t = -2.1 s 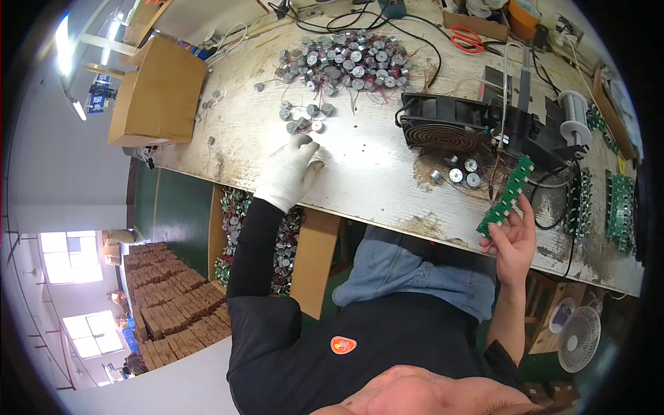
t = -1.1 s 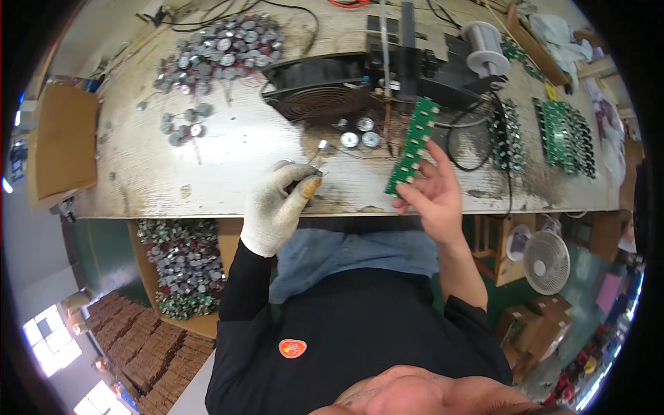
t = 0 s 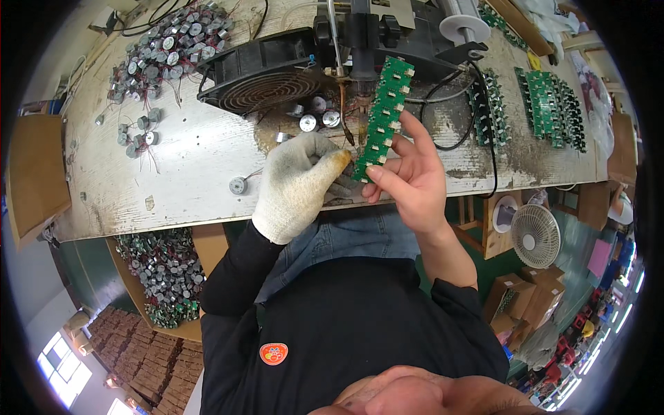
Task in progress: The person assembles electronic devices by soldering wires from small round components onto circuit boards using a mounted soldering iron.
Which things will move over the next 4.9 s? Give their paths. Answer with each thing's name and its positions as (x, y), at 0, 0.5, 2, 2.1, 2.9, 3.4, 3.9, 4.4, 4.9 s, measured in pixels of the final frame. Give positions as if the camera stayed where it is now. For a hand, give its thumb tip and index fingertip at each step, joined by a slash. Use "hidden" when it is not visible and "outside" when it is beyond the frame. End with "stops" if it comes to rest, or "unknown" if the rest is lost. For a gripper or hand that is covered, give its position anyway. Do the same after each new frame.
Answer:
left hand: (343, 153)/(342, 161) (344, 153)/(342, 162) (348, 158)/(346, 164) (347, 157)/(346, 162) (332, 169)/(322, 159) (247, 180)/(236, 170) (243, 170)/(238, 166) (210, 160)/(214, 150) (332, 168)/(330, 168)

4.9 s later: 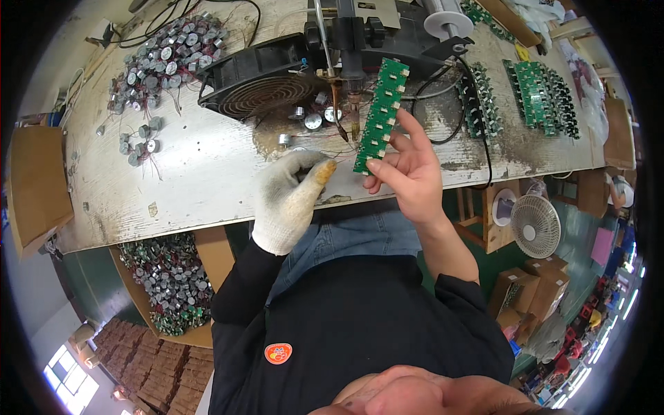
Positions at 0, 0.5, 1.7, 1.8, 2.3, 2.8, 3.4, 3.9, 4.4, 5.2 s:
green circuit board strip: (381, 116) (381, 107) (382, 107) (382, 107) (381, 107) (379, 108) (406, 191) (349, 264) (168, 181) (154, 162)
left hand: (329, 166)/(327, 167) (335, 154)/(337, 160) (334, 155)/(335, 156) (334, 155)/(335, 156) (332, 155)/(335, 157) (331, 155)/(334, 157) (368, 216)/(366, 199) (367, 280)/(358, 268) (179, 181)/(190, 163) (150, 177)/(154, 153)

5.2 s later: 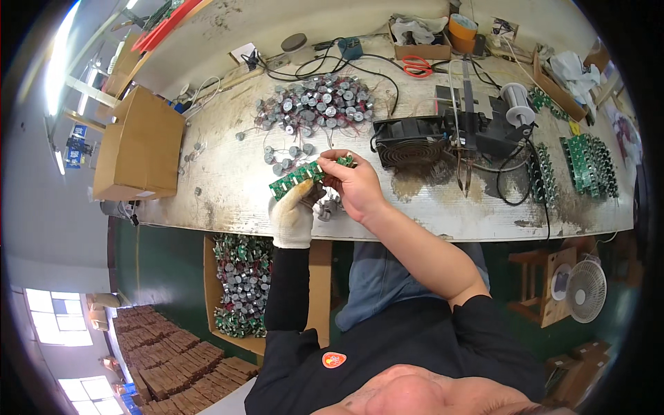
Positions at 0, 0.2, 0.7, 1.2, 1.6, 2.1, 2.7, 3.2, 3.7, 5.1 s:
green circuit board strip: (309, 173) (311, 173) (299, 162) (302, 164) (306, 161) (289, 194) (202, 290) (226, 245) hidden hidden
left hand: (299, 183)/(306, 168) (298, 184)/(307, 169) (278, 179)/(290, 170) (278, 182)/(287, 173) (286, 180)/(291, 169) (317, 192)/(324, 164) (217, 286)/(214, 280) (229, 253)/(215, 252) (257, 200)/(246, 191) (341, 180)/(346, 177)
right hand: (324, 159)/(323, 157) (324, 160)/(319, 159) (304, 162)/(305, 160) (304, 160)/(311, 149) (300, 164)/(310, 152) (287, 220)/(300, 175) (361, 284)/(351, 269) (367, 290)/(358, 276) (370, 298)/(374, 294) (551, 173)/(555, 177)

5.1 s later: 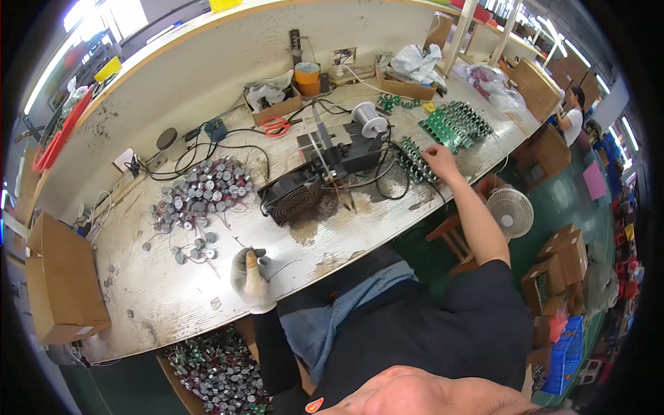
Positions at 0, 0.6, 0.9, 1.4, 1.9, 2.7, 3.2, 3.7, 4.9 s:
green circuit board strip: (421, 158) (432, 160) (403, 205) (378, 227) (376, 240) (372, 242) stops
round silver component with wires: hidden hidden hidden (292, 252) (308, 240) (310, 238) (312, 236) (312, 235) (314, 229)
left hand: (249, 254)/(252, 250) (240, 257)/(244, 253) (275, 259)/(273, 253) (321, 246)/(319, 246) (345, 233)/(344, 235) (347, 224)/(348, 225) stops
right hand: (420, 155)/(426, 156) (446, 156)/(438, 161) (417, 202)/(417, 205) (383, 230)/(376, 214) (373, 235)/(370, 226) unknown

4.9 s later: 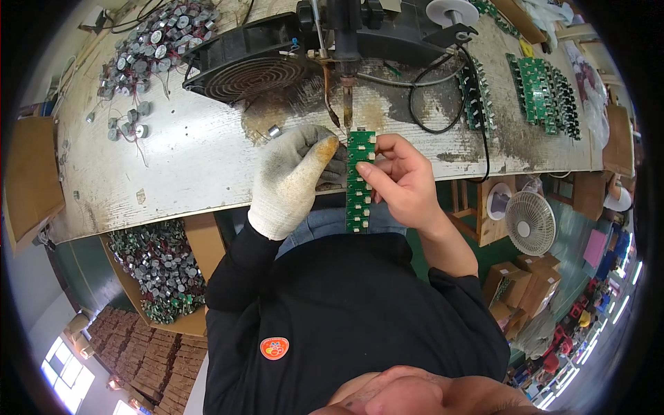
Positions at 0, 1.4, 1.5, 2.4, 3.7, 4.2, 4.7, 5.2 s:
green circuit board strip: (360, 182) (377, 151) (378, 152) (372, 149) (375, 148) (373, 151) (370, 154) (361, 164)
left hand: (331, 139)/(337, 142) (254, 149)/(230, 123) (203, 141)/(183, 130) (138, 126)/(138, 125) (173, 147)/(168, 130) (245, 160)/(245, 145) (304, 153)/(309, 152) (331, 152)/(335, 155)
right hand: (364, 170)/(364, 151) (377, 146)/(385, 115) (379, 150)/(385, 118) (374, 145)/(375, 117) (377, 145)/(378, 116) (373, 148)/(375, 118) (372, 155)/(374, 120) (364, 173)/(365, 131)

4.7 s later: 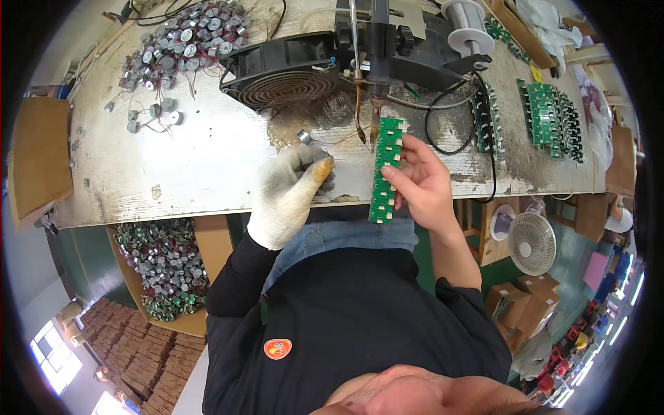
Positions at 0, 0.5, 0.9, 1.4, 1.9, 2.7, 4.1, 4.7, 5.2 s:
green circuit board strip: (386, 170) (377, 180) (378, 180) (379, 177) (377, 181) (378, 183) (394, 156) (389, 158) (380, 165)
left hand: (326, 165)/(329, 165) (351, 166)/(354, 169) (350, 157)/(352, 162) (352, 154)/(355, 158) (349, 161)/(350, 164) (356, 160)/(355, 165) (170, 117)/(168, 110) (225, 146)/(228, 136) (345, 163)/(344, 159)
right hand: (388, 172)/(391, 139) (380, 188)/(383, 149) (381, 191)/(384, 149) (380, 189)/(384, 147) (379, 193)/(382, 153) (380, 193)/(384, 152) (392, 166)/(405, 128) (386, 175)/(400, 129) (380, 191)/(396, 134)

